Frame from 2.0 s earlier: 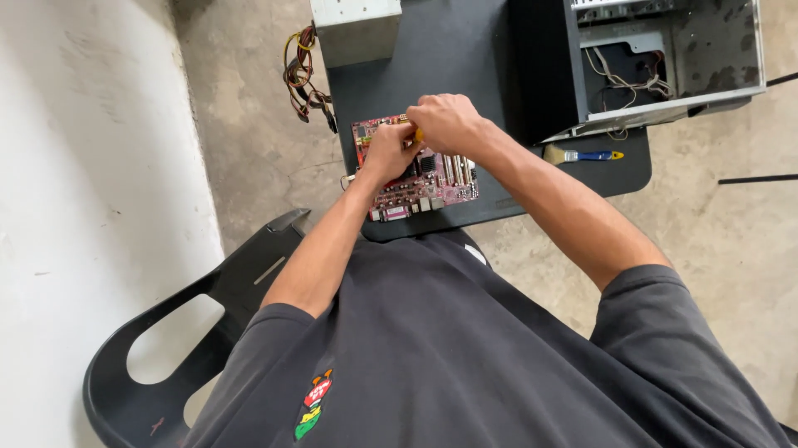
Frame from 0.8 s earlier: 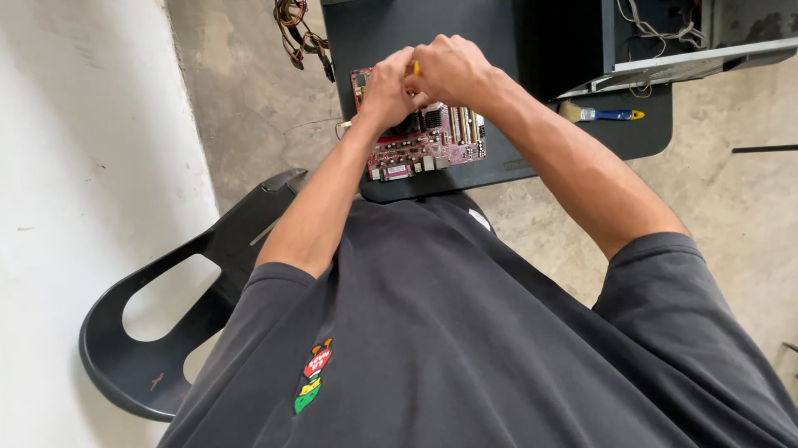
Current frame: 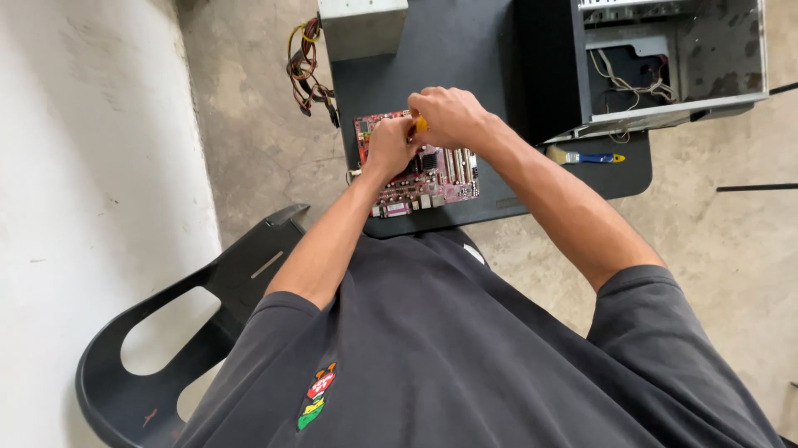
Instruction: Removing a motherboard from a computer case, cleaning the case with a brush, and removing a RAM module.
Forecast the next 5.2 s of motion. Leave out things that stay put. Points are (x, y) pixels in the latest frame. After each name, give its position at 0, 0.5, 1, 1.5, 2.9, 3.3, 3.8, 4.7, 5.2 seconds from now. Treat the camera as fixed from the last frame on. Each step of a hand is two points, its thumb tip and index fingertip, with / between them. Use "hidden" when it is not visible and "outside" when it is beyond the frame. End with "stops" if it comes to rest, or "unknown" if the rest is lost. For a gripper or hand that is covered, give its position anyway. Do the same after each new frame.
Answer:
yellow-handled screwdriver: (420, 126) (412, 131) (410, 137) (420, 133) (427, 127) (428, 124) (430, 124) (501, 135) (467, 150)
left hand: (421, 142)/(413, 137) (425, 141)/(421, 126) (420, 142)/(418, 133) (425, 142)/(418, 143) (420, 133)/(424, 127) (424, 139)/(427, 132) (414, 139)/(426, 129) (415, 179)/(415, 128) (409, 178)/(412, 130)
right hand: (414, 128)/(425, 116) (414, 121)/(421, 115) (417, 135)/(420, 120) (420, 128)/(420, 121) (428, 115)/(439, 118) (435, 122)/(433, 117) (429, 115)/(439, 114) (517, 140)/(516, 145) (469, 148)/(477, 145)

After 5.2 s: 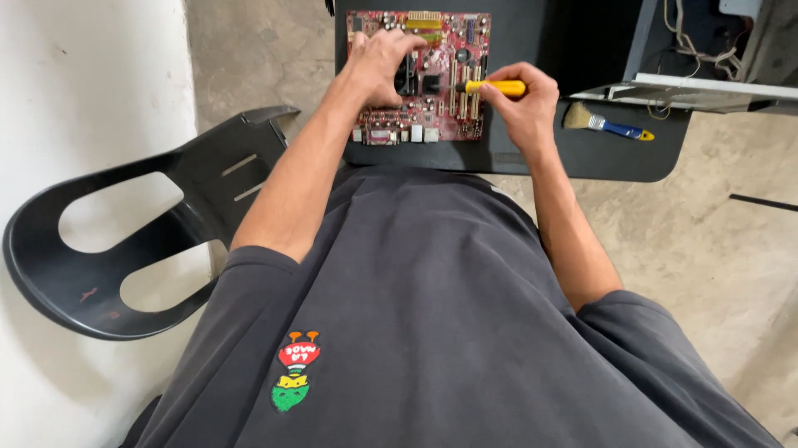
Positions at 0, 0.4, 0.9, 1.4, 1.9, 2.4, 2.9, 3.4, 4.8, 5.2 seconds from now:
yellow-handled screwdriver: (476, 87) (440, 94) (441, 101) (437, 106) (436, 90) (433, 123) (431, 148) (430, 158) (441, 136) (439, 138)
left hand: (405, 106)/(421, 46) (406, 96)/(418, 50) (423, 87)/(414, 54) (421, 69)/(424, 61) (421, 85)/(432, 83) (417, 89)/(430, 44) (405, 92)/(404, 31) (405, 95)/(401, 34) (403, 95)/(402, 34) (406, 97)/(397, 41)
right hand: (480, 84)/(490, 83) (449, 72)/(460, 61) (452, 68)/(463, 61) (437, 70)/(448, 64) (412, 66)/(445, 58) (401, 69)/(403, 64) (433, 69)/(425, 58) (412, 62)/(425, 48) (422, 56)/(425, 40) (437, 60)/(407, 42)

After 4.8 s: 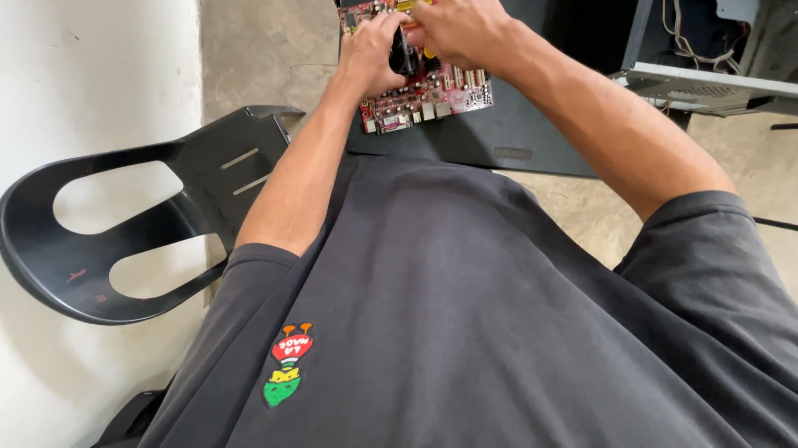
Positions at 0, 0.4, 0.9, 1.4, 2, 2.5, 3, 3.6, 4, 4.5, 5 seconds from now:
yellow-handled screwdriver: (429, 52) (426, 47) (440, 42) (443, 39) (451, 29) (511, 47) outside stops
red motherboard with fan: (415, 62) (415, 64) (415, 65) (416, 64) (416, 65) (413, 67) (414, 65) (412, 60) (415, 56) (423, 40) (423, 40)
small black plastic bracket: hidden hidden hidden hidden hidden (417, 62) (419, 61) (415, 61) (463, 31) (477, 33) (478, 41)
left hand: (402, 80)/(403, 17) (405, 83)/(398, 26) (412, 83)/(404, 32) (417, 80)/(402, 37) (419, 77)/(401, 33) (411, 76)/(401, 36) (413, 77)/(403, 32) (408, 73)/(404, 25) (419, 76)/(418, 34) (484, 7)/(494, 9) (485, 24)/(487, 19)
right hand: (422, 36)/(425, 20) (436, 40)/(407, 21) (420, 29)/(430, 18) (416, 32)/(439, 29) (443, 28)/(447, 26) (507, 73)/(520, 77) (429, 82)/(414, 23) (417, 81)/(416, 28) (453, 49)/outside (469, 46)/outside (497, 10)/(499, 6)

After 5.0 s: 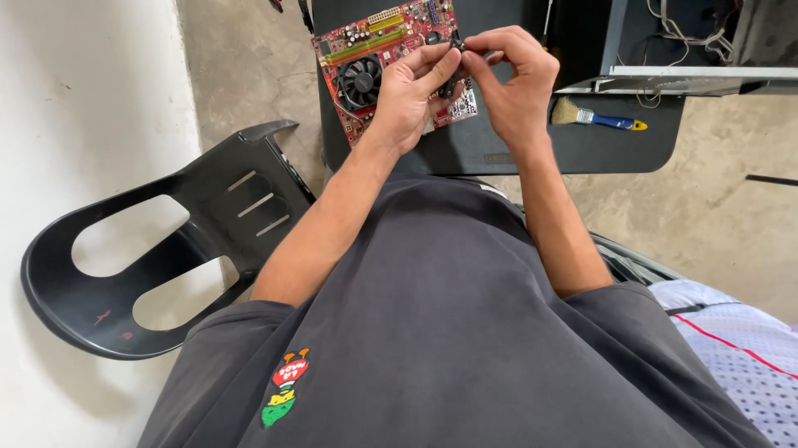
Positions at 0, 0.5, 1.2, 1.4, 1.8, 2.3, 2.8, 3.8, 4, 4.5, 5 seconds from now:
small black plastic bracket: (451, 68) (454, 70) (462, 70) (458, 73) (458, 83) (453, 92) (451, 79) (456, 84) (446, 79) (445, 72) (454, 71)
left hand: (455, 58)/(457, 50) (459, 61)/(462, 46) (473, 71)/(463, 54) (467, 68)/(463, 53) (466, 64)/(462, 59) (464, 74)/(457, 75) (462, 65)/(452, 51) (469, 83)/(455, 60) (461, 80)/(449, 57) (455, 70)/(449, 55) (468, 73)/(456, 53)
right hand: (464, 49)/(464, 46) (465, 51)/(473, 51) (476, 57)/(472, 61) (480, 56)/(477, 56) (475, 55)/(475, 60) (471, 72)/(473, 72) (471, 57)/(463, 56) (463, 76)/(460, 68) (455, 73)/(453, 63) (459, 65)/(453, 65) (471, 59)/(464, 63)

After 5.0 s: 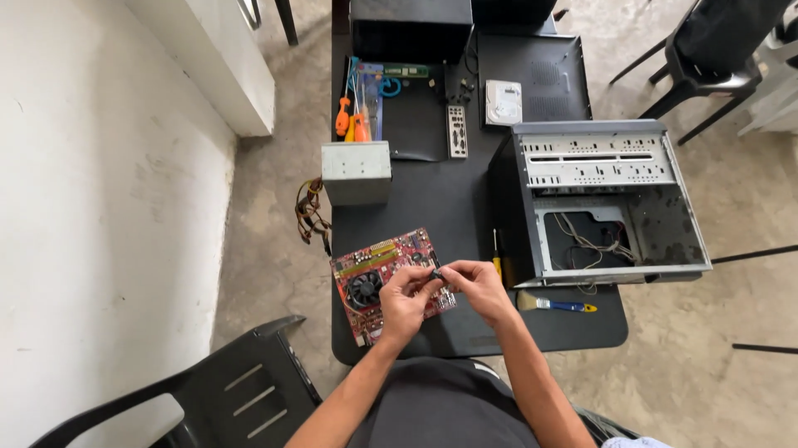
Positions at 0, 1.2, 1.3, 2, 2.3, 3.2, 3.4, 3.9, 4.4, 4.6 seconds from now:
small black plastic bracket: (434, 277) (438, 272) (439, 274) (433, 273) (433, 275) (422, 257) (420, 261) (418, 263) (424, 262) (424, 280)
left hand: (442, 279)/(432, 268) (444, 275)/(438, 258) (445, 277)/(438, 260) (432, 265)/(430, 258) (434, 264)/(435, 259) (420, 252)/(416, 238) (421, 255)/(416, 242) (415, 255)/(411, 244) (423, 257)/(424, 246) (424, 271)/(428, 270)
right hand: (444, 271)/(439, 273) (444, 264)/(439, 269) (445, 268)/(441, 270) (440, 261)/(437, 257) (443, 259)/(437, 260) (435, 273)/(432, 264) (427, 277)/(426, 268) (423, 275)/(423, 271) (430, 275)/(429, 276) (428, 282)/(423, 279)

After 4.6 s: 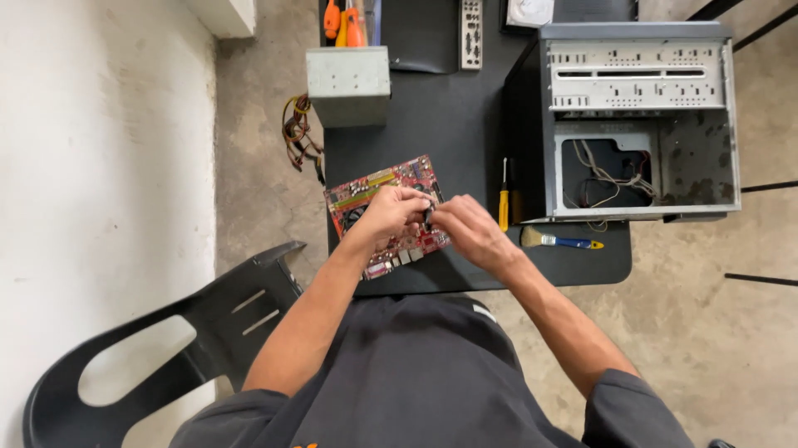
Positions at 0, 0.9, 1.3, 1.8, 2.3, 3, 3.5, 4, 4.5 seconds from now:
small black plastic bracket: (428, 215) (400, 270) (382, 236) (400, 52) (399, 21) outside stops
small metal screws: hidden (402, 244) (463, 185) (455, 183) (461, 202) (455, 153) (451, 119) (455, 88) (460, 87)
left hand: (428, 205)/(432, 203) (431, 264)/(444, 295) (397, 213)/(409, 212) (410, 28)/(399, 8) outside (468, 66)/(469, 76) (435, 113)/(435, 103) (454, 91)/(453, 78) (459, 85)/(460, 81)
right hand: (432, 222)/(427, 218) (398, 300)/(396, 268) (466, 181)/(462, 182) (458, 181)/(459, 170) (464, 199)/(463, 198) (459, 116)/(461, 108) (453, 118)/(457, 111) (463, 88)/(468, 82) (457, 98)/(459, 88)

